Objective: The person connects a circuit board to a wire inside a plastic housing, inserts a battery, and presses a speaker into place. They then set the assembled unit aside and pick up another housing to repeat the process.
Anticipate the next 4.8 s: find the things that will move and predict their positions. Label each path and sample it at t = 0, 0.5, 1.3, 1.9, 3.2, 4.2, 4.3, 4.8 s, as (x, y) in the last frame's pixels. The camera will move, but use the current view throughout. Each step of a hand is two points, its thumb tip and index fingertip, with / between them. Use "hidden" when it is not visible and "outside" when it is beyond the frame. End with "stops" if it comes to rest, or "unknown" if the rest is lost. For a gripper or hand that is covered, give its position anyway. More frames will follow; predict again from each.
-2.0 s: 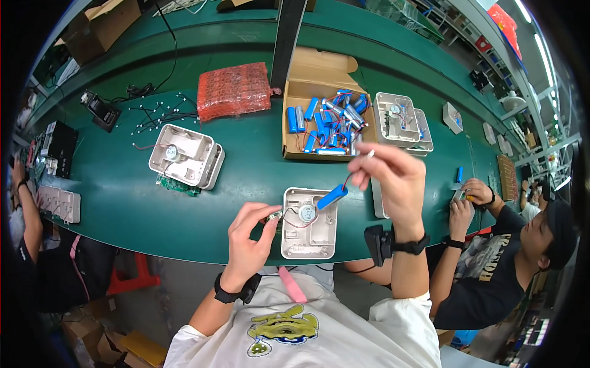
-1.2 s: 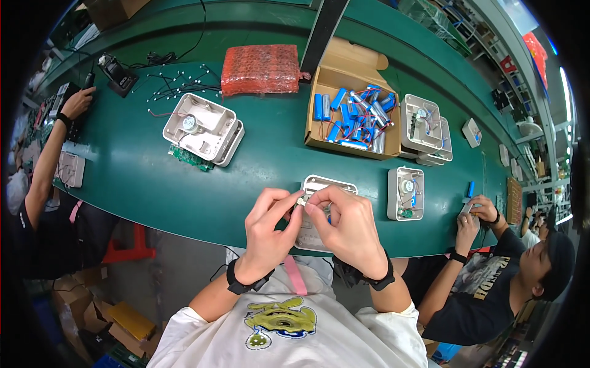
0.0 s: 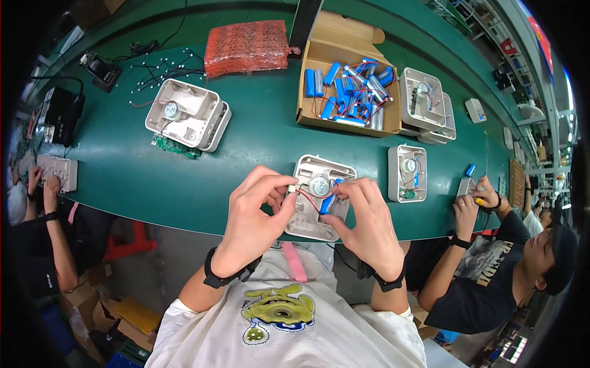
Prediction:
white plastic housing with speaker: (320, 197) (320, 197) (320, 193) (346, 192) (389, 170) stops
blue battery with wire: (330, 198) (331, 194) (331, 194) (354, 185) (399, 173) stops
green circuit board: (289, 190) (300, 221) (315, 226) (346, 220) (395, 191) stops
green circuit board: hidden (285, 194) (285, 194) (285, 194) (291, 198) (300, 196) (302, 197) (303, 200)
left hand: (292, 197)/(296, 181) (298, 210)/(292, 204) (297, 227)/(299, 220) (265, 190)/(259, 168) (290, 205)/(287, 192) (298, 203)/(299, 190) stops
right hand: (331, 213)/(337, 187) (321, 235)/(346, 194) (305, 245)/(342, 198) (321, 231)/(360, 203) (332, 201)/(330, 190) (315, 200)/(316, 201) stops

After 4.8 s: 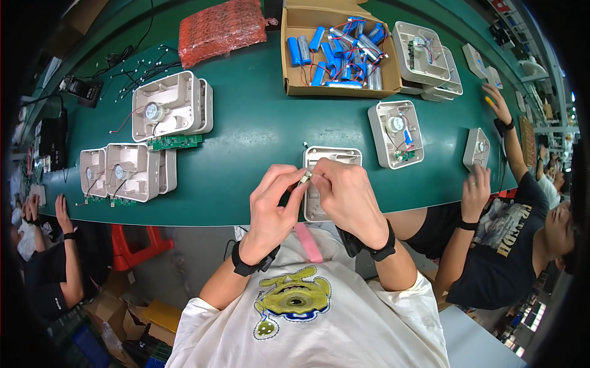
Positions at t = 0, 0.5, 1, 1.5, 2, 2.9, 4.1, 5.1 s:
blue battery with wire: hidden hidden hidden (381, 89) (351, 165) (342, 162) (340, 158) (338, 157)
right hand: (318, 177)/(320, 178) (327, 170)/(326, 168) (365, 65)/(362, 62) (408, 76)/(400, 70) (358, 151)/(354, 144) (327, 181)/(329, 177) (323, 184)/(324, 182) (344, 192)/(351, 160)

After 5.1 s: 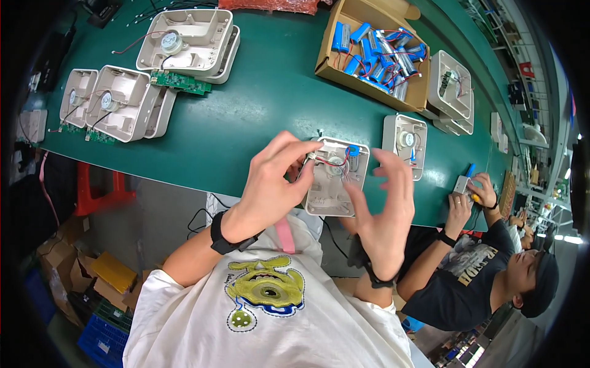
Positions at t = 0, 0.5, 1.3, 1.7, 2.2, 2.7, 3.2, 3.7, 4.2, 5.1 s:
white plastic housing with speaker: (336, 178) (331, 174) (354, 144) (405, 156) (416, 161) stops
blue battery with wire: (353, 151) (353, 151) (380, 133) (432, 145) stops
green circuit board: (307, 159) (322, 201) hidden hidden hidden hidden hidden hidden hidden hidden
green circuit board: (100, 137) (100, 137) (100, 137) (100, 137) (100, 137) (100, 137) (157, 150) (196, 161) (303, 186) (320, 140)
stack of white plastic housings: (124, 103) (124, 103) (124, 103) (124, 103) (124, 103) (124, 103) (193, 119) (232, 130) (331, 167) (348, 175)
stack of white plastic housings: (78, 98) (78, 98) (78, 98) (78, 98) (98, 92) (128, 74) (161, 60) (189, 41) (194, 44) (194, 44)
stack of white plastic housings: (187, 43) (187, 43) (187, 43) (187, 43) (187, 43) (218, 45) (296, 54) stops
left hand: (312, 166)/(320, 152) (315, 193)/(313, 186) (269, 171)/(276, 156) (87, 109)/(82, 107) (96, 98)/(96, 82) (124, 85)/(121, 65) (159, 67)/(157, 44) (189, 45)/(187, 20) (254, 159)/(243, 136) (317, 147)/(311, 131)
right hand: (346, 190)/(366, 161) (312, 217)/(359, 176) (334, 175)/(370, 154) (385, 174)/(419, 166) (228, 123)/(213, 75) (246, 99)/(240, 69) (216, 174)/(209, 141) (251, 186)/(258, 163) (314, 213)/(341, 199) (410, 154)/(398, 141)

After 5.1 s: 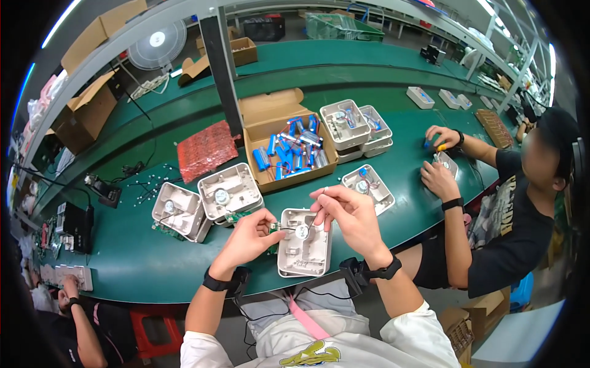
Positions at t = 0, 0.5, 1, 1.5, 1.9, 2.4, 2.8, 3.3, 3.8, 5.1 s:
green circuit board: (274, 230) (277, 228) (275, 224) (273, 221) (270, 221) (264, 221) (262, 221) (266, 224) (263, 223) (258, 219)
left hand: (284, 236)/(274, 228) (287, 240)/(280, 231) (289, 238)/(286, 228) (288, 237)/(286, 225) (287, 237)/(285, 226) (287, 236)/(286, 227) (286, 236)/(284, 226) (290, 236)/(287, 227) (289, 236)/(285, 227) (287, 231)/(284, 222)
right hand: (322, 198)/(312, 197) (329, 195)/(315, 196) (307, 227)/(308, 226) (298, 229)/(301, 227) (299, 229)/(299, 227) (299, 228)/(299, 228) (299, 227)/(297, 224) (314, 152)/(314, 147) (331, 123)/(328, 122) (292, 229)/(295, 227)

